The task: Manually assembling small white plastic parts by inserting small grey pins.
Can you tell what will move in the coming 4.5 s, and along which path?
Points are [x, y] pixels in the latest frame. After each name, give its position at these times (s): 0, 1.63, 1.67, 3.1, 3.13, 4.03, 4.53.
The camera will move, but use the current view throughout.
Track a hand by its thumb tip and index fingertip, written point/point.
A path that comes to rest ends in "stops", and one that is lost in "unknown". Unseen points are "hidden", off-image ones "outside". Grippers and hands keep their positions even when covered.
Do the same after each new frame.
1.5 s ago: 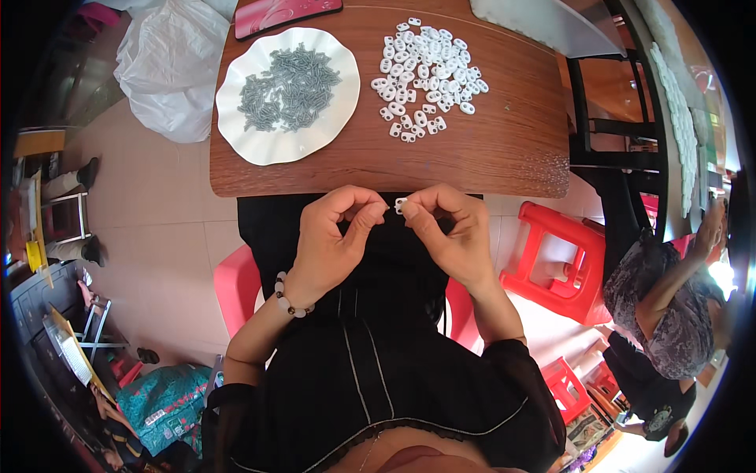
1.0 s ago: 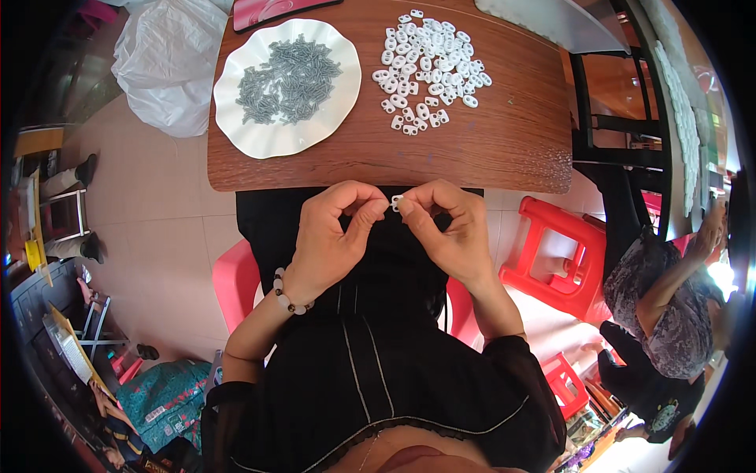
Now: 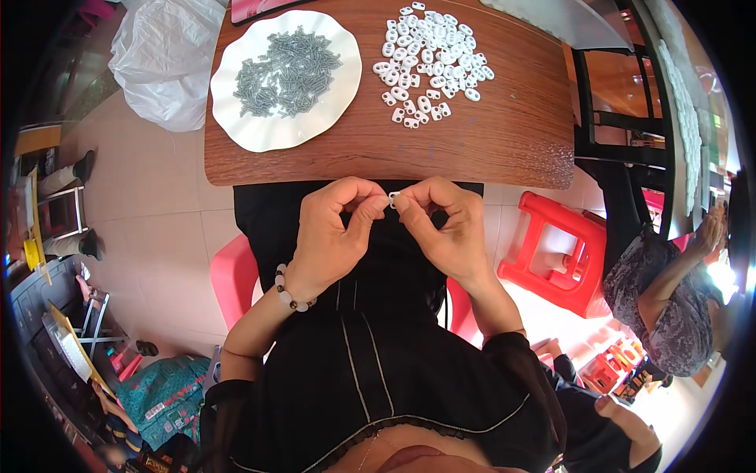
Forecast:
white two-hole plastic insert: [395, 200] [403, 192] [403, 192] [486, 169] [482, 170] [434, 177] [433, 179]
small grey spring pin: [387, 200] [396, 192] [396, 192] [477, 165] [474, 166] [424, 174] [424, 178]
white oval plastic shell: hidden hidden hidden [437, 144] [434, 147] [415, 180] [415, 180]
left hand: [384, 199]/[380, 201] [390, 189]/[396, 192] unknown
right hand: [401, 205]/[405, 205] [411, 194]/[412, 203] [410, 194]/[411, 203] [497, 169]/[485, 171] [493, 170]/[480, 172] [445, 178]/[431, 177] [442, 182]/[431, 180]

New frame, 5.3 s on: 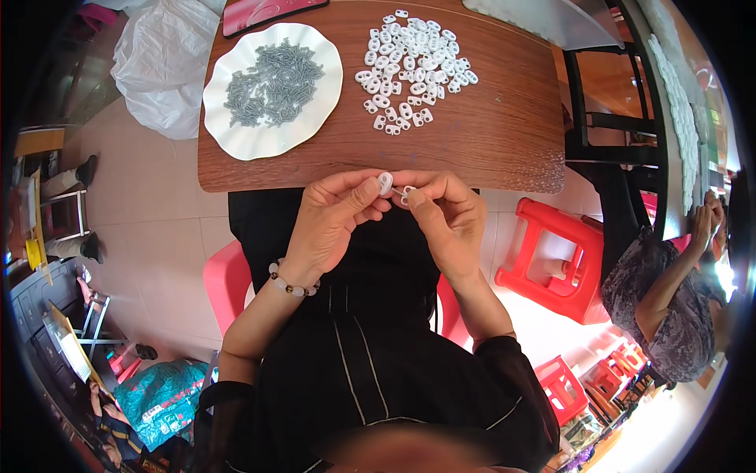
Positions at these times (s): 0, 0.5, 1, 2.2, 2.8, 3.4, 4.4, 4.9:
white two-hole plastic insert: [408, 195] [405, 194] [403, 193] [404, 196] [402, 197] [399, 196] [398, 234] [397, 233]
white oval plastic shell: [385, 183] [381, 181] [382, 183] [382, 185] [382, 187] [385, 191] [394, 224] [392, 221]
left hand: [370, 183]/[385, 175] [366, 180]/[383, 177] [370, 183]/[383, 176] [371, 188]/[380, 178] [374, 188]/[381, 179] [377, 194]/[383, 183] [379, 225]/[387, 217] [379, 225]/[387, 215]
right hand: [414, 195]/[412, 203] [413, 194]/[408, 201] [411, 193]/[405, 200] [409, 196]/[407, 203] [407, 198]/[406, 202] [404, 200]/[403, 201] [407, 255]/[371, 202] [404, 247]/[374, 195]

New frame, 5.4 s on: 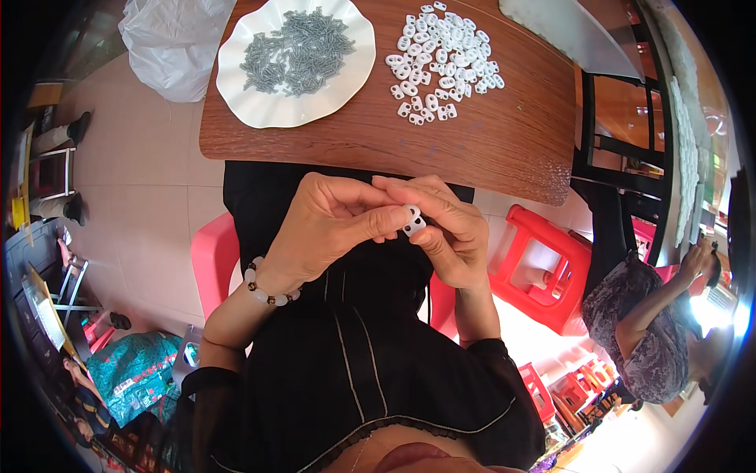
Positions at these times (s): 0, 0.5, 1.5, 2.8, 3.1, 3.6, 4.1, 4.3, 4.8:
white two-hole plastic insert: [416, 226] [415, 228] [418, 218] [410, 182] [416, 184] [408, 186] [402, 183] [401, 182] [578, 30]
white oval plastic shell: [411, 215] [411, 218] [417, 213] [408, 179] [414, 181] [406, 182] [401, 182] [400, 180] [577, 28]
left hand: [402, 216]/[406, 211] [402, 218]/[407, 213] [404, 217]/[409, 210] [395, 183]/[404, 171] [400, 184]/[409, 171] [394, 184]/[401, 173] [389, 185]/[396, 173] [387, 183]/[393, 171] [358, 161]/[371, 164]
right hand: [414, 242]/[393, 188] [414, 241]/[392, 196] [412, 222]/[394, 197] [420, 188]/[398, 152] [419, 186]/[398, 159] [416, 188]/[392, 160] [411, 186]/[387, 160] [405, 189]/[386, 161] [581, 31]/[572, 15]

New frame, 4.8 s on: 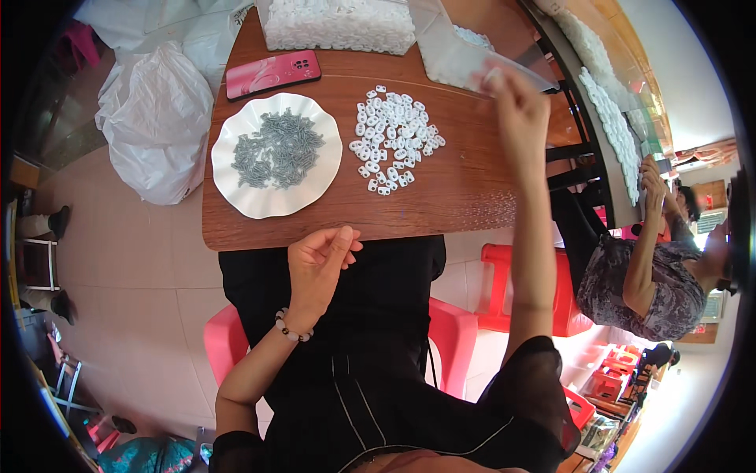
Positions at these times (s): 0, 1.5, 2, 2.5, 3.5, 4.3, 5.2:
white two-hole plastic insert: hidden hidden [389, 145] [372, 224] [372, 242] [388, 235] [315, 174]
left hand: [348, 233]/[357, 235] [355, 236]/[364, 243] [355, 236]/[364, 242] [364, 241]/[374, 242] [362, 245]/[369, 251] [270, 168]/[266, 161] [279, 149]/[278, 135]
right hand: [493, 78]/[485, 66] [399, 150]/[401, 144] [399, 146]/[402, 141] [388, 224]/[387, 220] [375, 248]/[373, 239] [391, 240]/[390, 235] [324, 175]/[315, 171]

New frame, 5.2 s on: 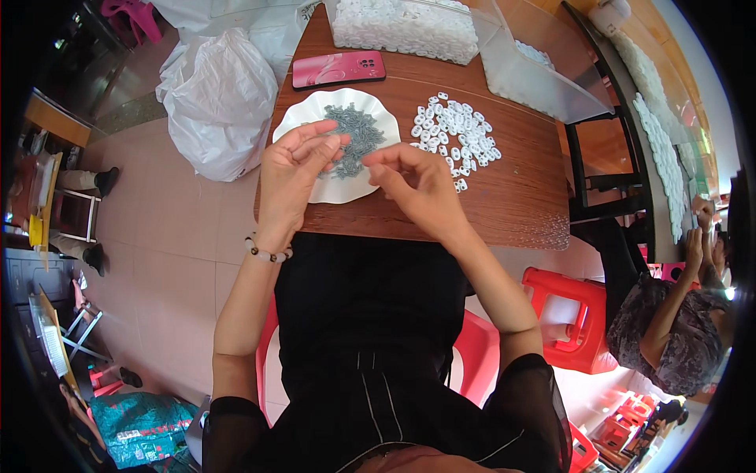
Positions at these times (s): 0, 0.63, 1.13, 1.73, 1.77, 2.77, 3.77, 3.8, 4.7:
white two-hole plastic insert: [370, 168] hidden hidden hidden hidden hidden hidden hidden [411, 241]
small grey spring pin: [339, 140] [343, 148] hidden hidden hidden [344, 160] hidden hidden [403, 239]
left hand: [337, 140]/[338, 127] [337, 150]/[335, 137] [342, 151]/[341, 143] [334, 138]/[345, 157] [333, 137]/[345, 156] [336, 161]/[341, 170] [353, 189]/[357, 175] [355, 192]/[359, 179] [394, 241]/[397, 239]
right hand: [378, 170]/[370, 166] [348, 160]/[348, 161] [353, 155]/[350, 159] [355, 155]/[357, 154] [356, 154]/[358, 152] [358, 161]/[358, 158] [372, 182]/[368, 187] [374, 187]/[370, 192] [419, 242]/[414, 235]

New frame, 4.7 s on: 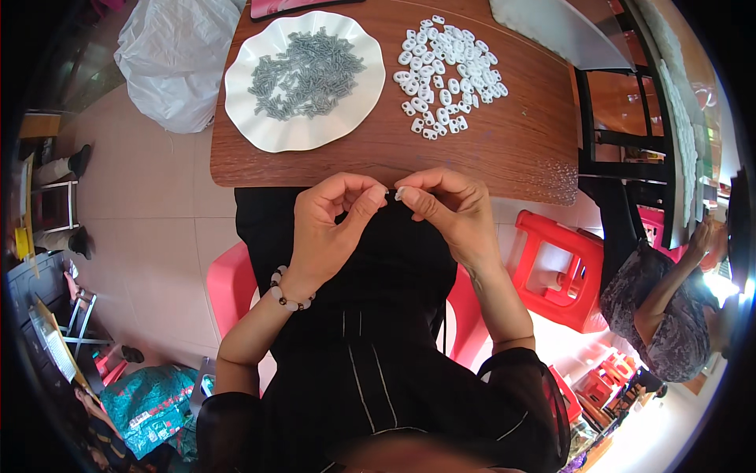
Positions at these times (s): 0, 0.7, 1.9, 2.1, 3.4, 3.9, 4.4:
white two-hole plastic insert: [399, 193] [399, 200] [395, 203] [395, 202] [406, 201] [405, 201] [410, 207]
left hand: [378, 194]/[382, 190] [385, 200]/[386, 197] [384, 202]/[389, 200] [378, 199]/[389, 199] [376, 195]/[392, 200] [391, 206]/[398, 205] [399, 209]/[402, 208]
right hand: [409, 195]/[403, 185] [406, 203]/[402, 193] [404, 204]/[399, 196] [404, 204]/[397, 194] [415, 204]/[412, 191] [425, 199]/[420, 194] [418, 208]/[417, 211]

